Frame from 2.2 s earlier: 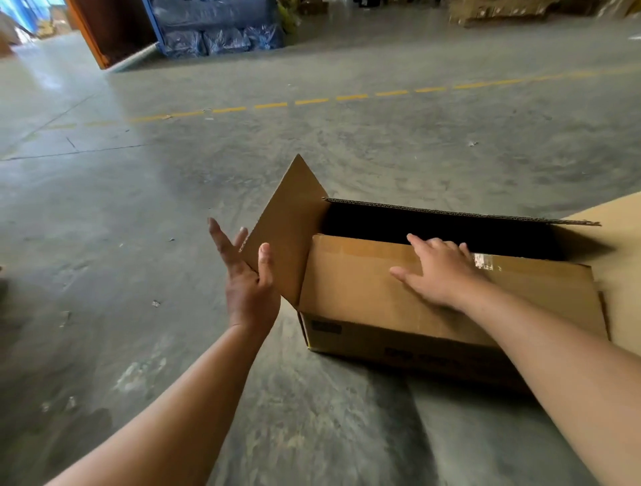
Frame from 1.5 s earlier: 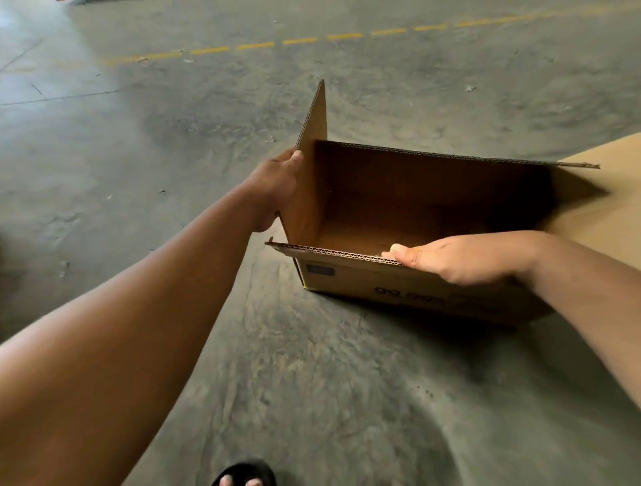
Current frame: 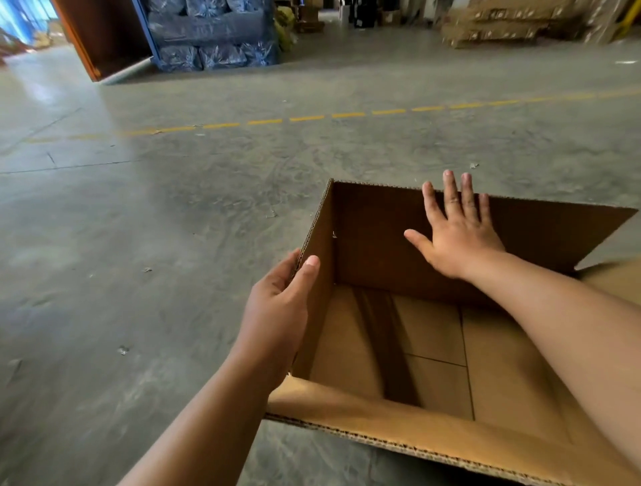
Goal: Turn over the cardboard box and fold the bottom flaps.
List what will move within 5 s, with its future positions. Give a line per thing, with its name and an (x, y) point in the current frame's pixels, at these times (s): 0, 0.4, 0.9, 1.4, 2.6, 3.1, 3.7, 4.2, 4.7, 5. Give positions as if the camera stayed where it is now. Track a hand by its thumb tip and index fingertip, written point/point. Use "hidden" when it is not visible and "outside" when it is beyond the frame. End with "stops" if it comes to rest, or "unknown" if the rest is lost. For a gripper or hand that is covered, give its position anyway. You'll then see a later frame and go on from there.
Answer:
brown cardboard box: (456, 341) (454, 329) (471, 332) (476, 339) (486, 354) (516, 369) (479, 351) (477, 334) (466, 344) (492, 355)
left hand: (318, 255)/(306, 248) (368, 280)/(362, 280) (388, 308)/(369, 295) (396, 293)/(357, 292) outside outside (565, 266)/(516, 229) (522, 257)/(506, 217) (496, 279)/(464, 249) (509, 415)/(475, 345)
right hand: (407, 230)/(428, 184) (405, 213)/(421, 179) (422, 226)/(431, 186) (439, 346)/(425, 261) outside outside outside outside/(625, 339) (612, 335)/(561, 367) outside/(565, 347)

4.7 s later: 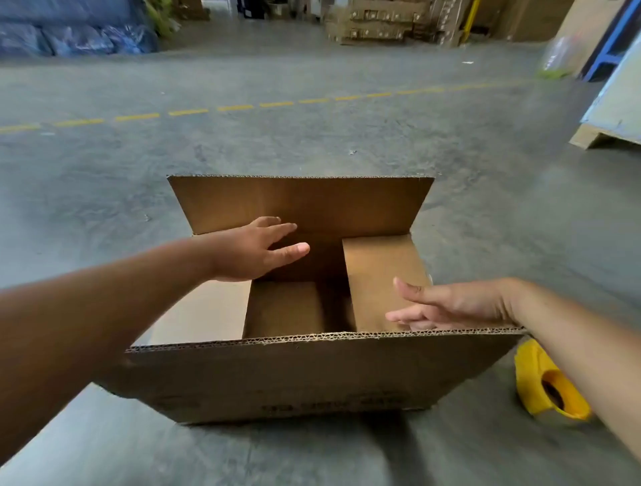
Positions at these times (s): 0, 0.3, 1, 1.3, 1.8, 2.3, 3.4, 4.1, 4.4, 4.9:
brown cardboard box: (301, 311) (299, 315) (291, 305) (293, 303) (293, 306) (294, 305) (293, 293) (304, 284) (305, 284) (309, 290)
left hand: (310, 247)/(302, 225) (281, 363)/(292, 309) (276, 272)/(260, 292) (281, 266)/(263, 292) (273, 327)/(283, 259) (245, 343)/(272, 246) (218, 306)/(224, 242) (239, 276)/(228, 225) (246, 264)/(236, 216) (263, 285)/(261, 248)
right hand: (390, 277)/(385, 313) (390, 282)/(378, 295) (328, 294)/(352, 366) (330, 273)/(344, 334) (334, 338)/(332, 265) (358, 337)/(355, 266) (337, 284)/(362, 233) (339, 259)/(367, 223) (338, 255)/(363, 222) (327, 286)/(341, 254)

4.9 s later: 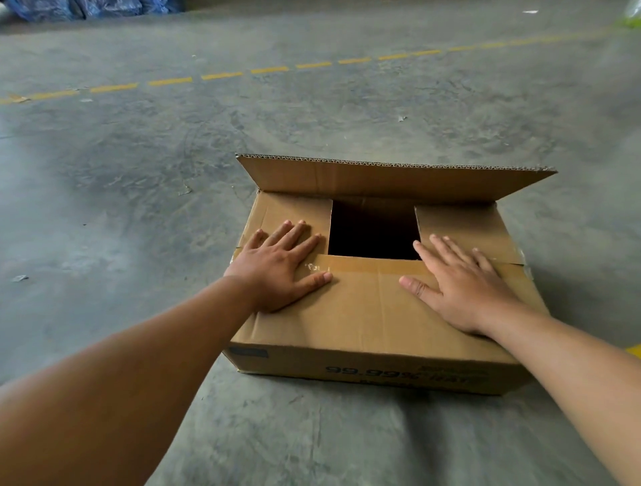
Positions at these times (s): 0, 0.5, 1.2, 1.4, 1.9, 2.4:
brown cardboard box: (381, 281) (383, 305) (388, 323) (388, 336) (378, 322) (378, 321)
left hand: (330, 273)/(322, 229) (330, 316)/(318, 251) (361, 294)/(344, 169) (355, 307)/(336, 223) (363, 300)/(350, 253) (313, 297)/(294, 248)
right hand: (406, 278)/(416, 239) (403, 316)/(419, 263) (404, 284)/(433, 166) (398, 312)/(418, 222) (392, 304)/(414, 254) (448, 303)/(463, 256)

